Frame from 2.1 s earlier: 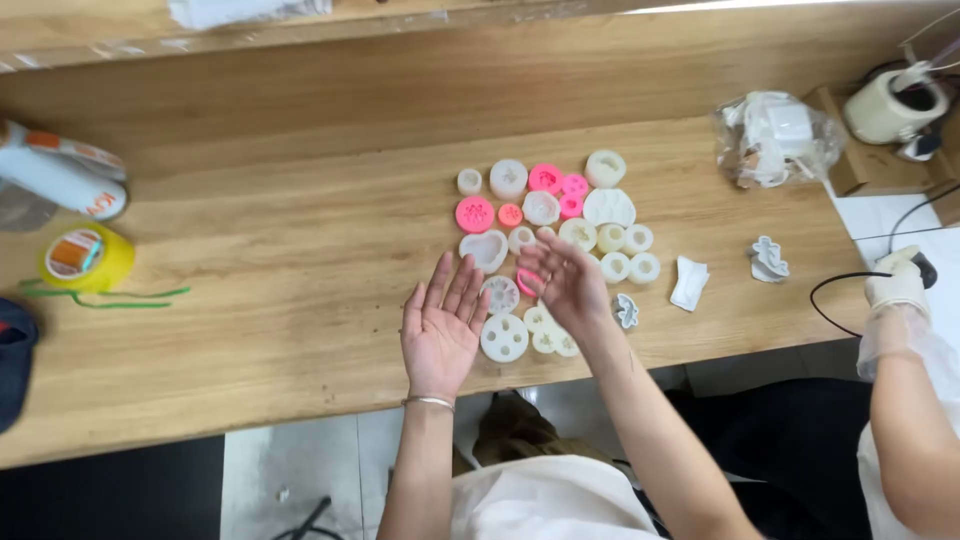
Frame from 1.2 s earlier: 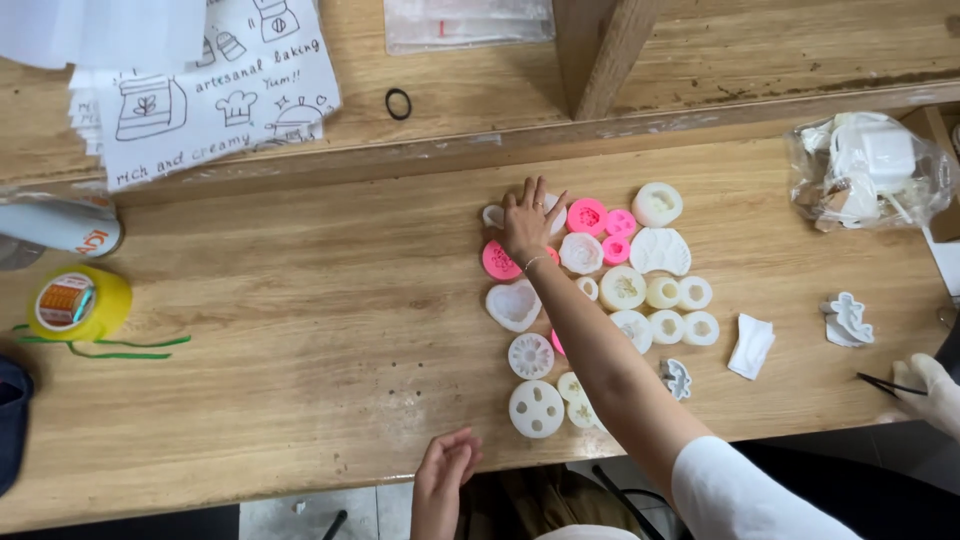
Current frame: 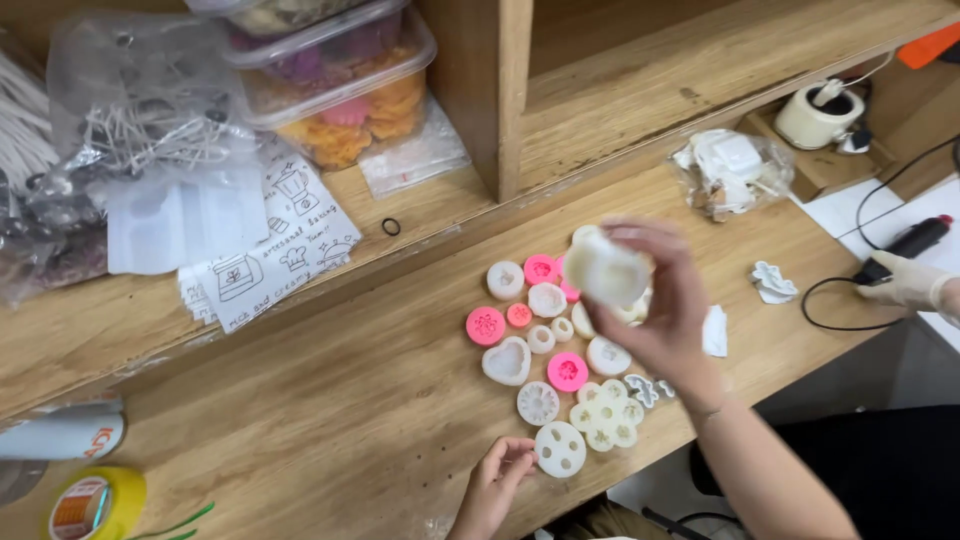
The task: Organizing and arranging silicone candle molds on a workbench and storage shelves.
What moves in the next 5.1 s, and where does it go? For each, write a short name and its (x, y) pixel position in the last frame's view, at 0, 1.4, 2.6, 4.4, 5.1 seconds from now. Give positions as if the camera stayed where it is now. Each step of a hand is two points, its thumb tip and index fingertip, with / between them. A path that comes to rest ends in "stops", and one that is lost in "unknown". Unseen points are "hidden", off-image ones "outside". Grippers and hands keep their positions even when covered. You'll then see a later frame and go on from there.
large round pink mold: (485, 326) (494, 322) (592, 343) hidden hidden
left hand: (526, 456)/(530, 448) (484, 333)/(469, 324) (613, 376)/(557, 310) (491, 400)/(468, 356) (511, 394)/(487, 358)

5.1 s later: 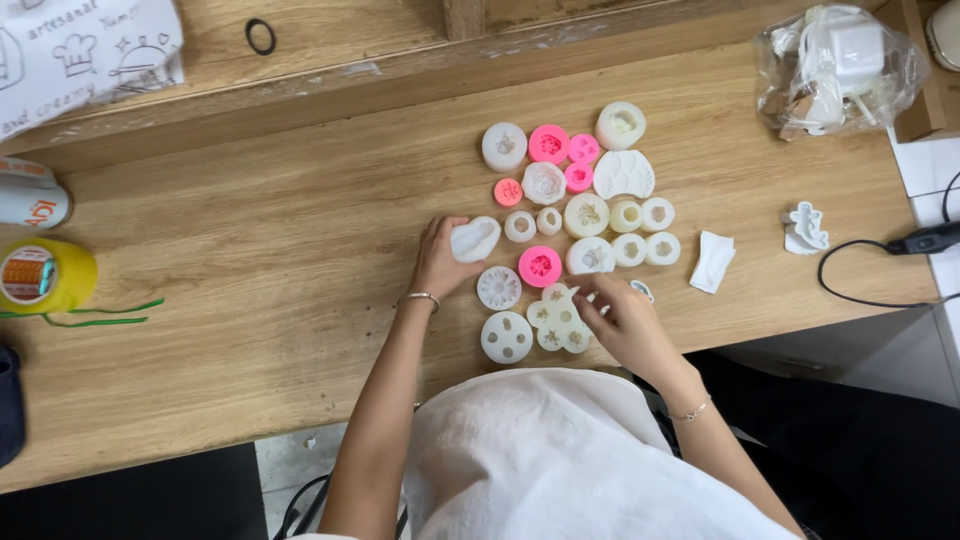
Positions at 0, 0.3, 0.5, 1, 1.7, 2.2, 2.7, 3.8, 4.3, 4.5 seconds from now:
white heart-shaped mold: (474, 240) (502, 236) (552, 235) outside outside outside stops
round white mold with petal pattern: (499, 288) (499, 288) (499, 288) (499, 288) (499, 288) (499, 288) (483, 310) (516, 327) (689, 240) outside
left hand: (483, 268)/(467, 223) (514, 273)/(483, 204) (569, 294)/(524, 188) (763, 219)/outside (555, 264)/(545, 234) (515, 292)/(491, 256) (490, 333)/(458, 283) (541, 361)/(488, 279) (674, 311)/(599, 243) (863, 265)/(892, 97)
right hand: (574, 306)/(569, 292) (556, 288)/(565, 228) (589, 266)/(605, 176) outside outside outside (884, 148)/(866, 137) (545, 321)/(541, 287) (716, 271)/(735, 167) outside

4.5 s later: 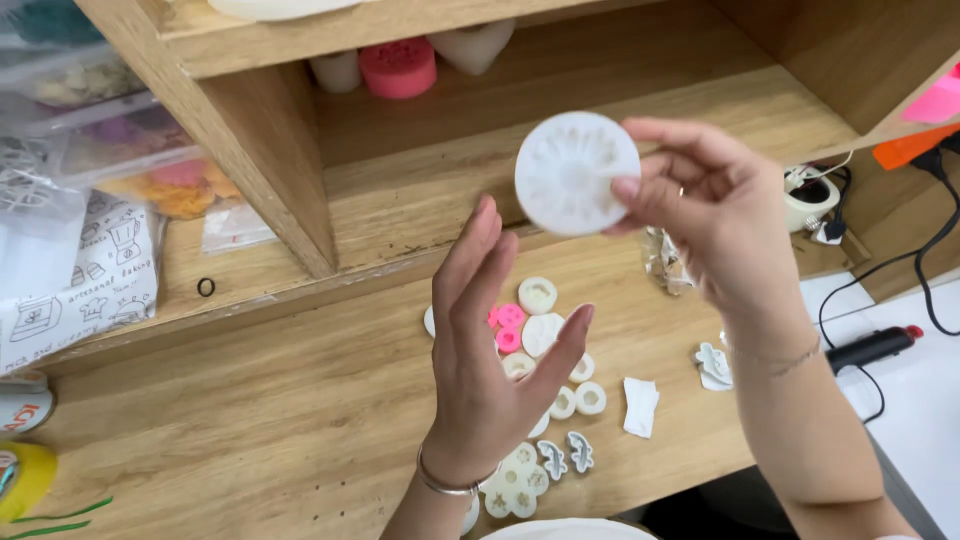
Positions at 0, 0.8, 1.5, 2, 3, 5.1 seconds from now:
round white mold with petal pattern: (578, 172) (541, 82) (529, 50) stops
round white mold with five holes: (468, 513) hidden hidden (458, 463) (487, 404) hidden
left hand: (586, 322)/(503, 244) (515, 407)/(507, 398) (507, 404)/(501, 389) (466, 460)/(442, 417) (505, 453)/(460, 368) (451, 356)/(428, 325)
right hand: (623, 183)/(623, 126) outside (560, 0)/outside unknown

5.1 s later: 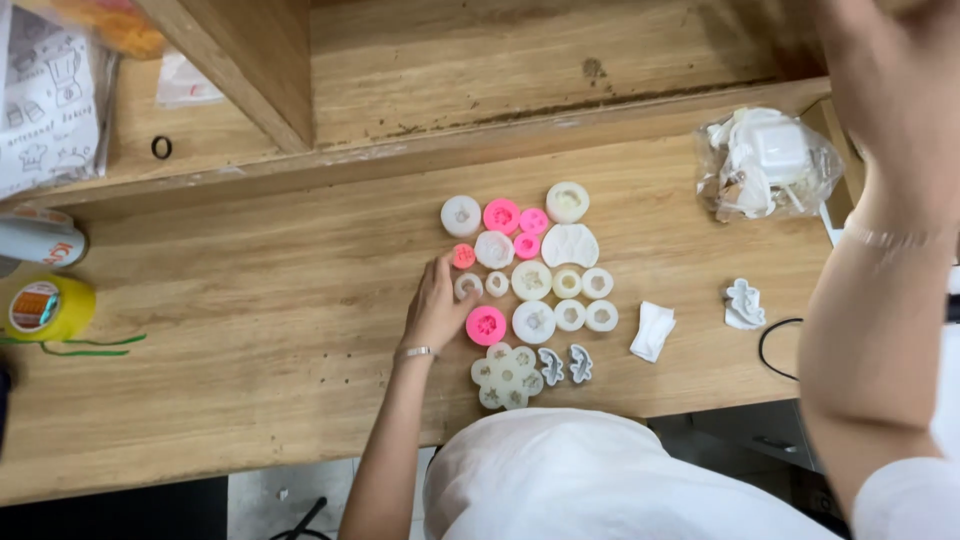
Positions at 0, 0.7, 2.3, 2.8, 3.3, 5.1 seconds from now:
left hand: (478, 287)/(457, 248) (485, 245)/(460, 204) (497, 380)/(439, 330) (508, 358)/(458, 304) (463, 321)/(442, 278) (378, 463)/(344, 431)

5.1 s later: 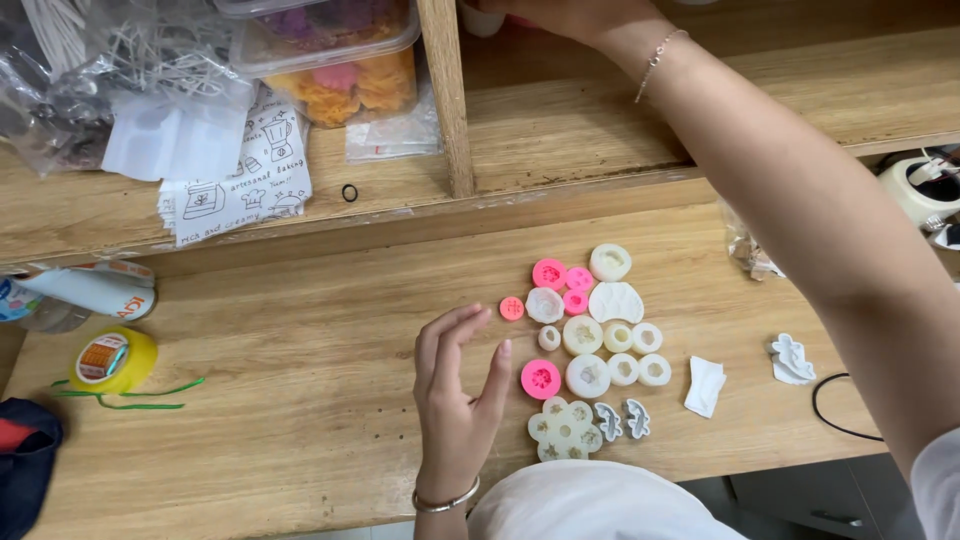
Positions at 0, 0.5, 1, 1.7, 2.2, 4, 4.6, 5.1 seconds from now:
small white mold with oval opening: (549, 337) (549, 337) (549, 337) (551, 328) (593, 331) hidden hidden hidden
yellowish egg-shaped mold: (618, 337) (618, 337) (618, 337) (618, 337) (618, 337) (618, 337) (605, 326) (604, 323)
left hand: (507, 343)/(484, 313) (477, 351)/(465, 328) (526, 332)/(514, 301) (557, 341)/(546, 316) (594, 355)/(582, 305) (552, 378)/(541, 363) (578, 397)/(579, 378) (595, 413)/(590, 393)

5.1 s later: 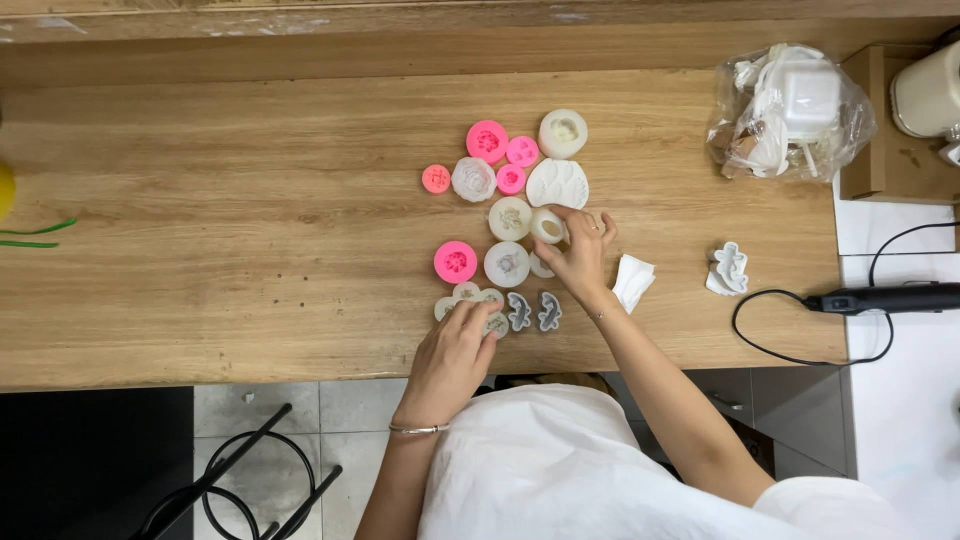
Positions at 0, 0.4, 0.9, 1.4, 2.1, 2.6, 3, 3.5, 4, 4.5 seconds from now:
yellowish egg-shaped mold: (547, 226) (525, 250) outside outside hidden hidden hidden outside stops
white mold with angular opening: (540, 266) (540, 266) (540, 266) (540, 266) (540, 266) (530, 250) (542, 251) (538, 236) outside outside
white barrel-shaped mold: (595, 271) (595, 271) (595, 271) (595, 271) (595, 271) (564, 258) (566, 258) (588, 269) (575, 282) (683, 204)
left hand: (494, 334)/(495, 311) (515, 295)/(490, 238) (377, 321)/(335, 276) (325, 340)/(315, 322) (396, 280)/(389, 268) (519, 275)/(527, 246) (532, 268)/(541, 233) (554, 260)/(540, 201) outside outside
right hand: (535, 245)/(550, 216) (509, 274)/(540, 193) outside outside (673, 142)/(673, 136) (551, 277)/(581, 237) (557, 266)/(579, 235) (579, 283)/(601, 236) (537, 337)/(588, 260) (640, 271)/(758, 171)

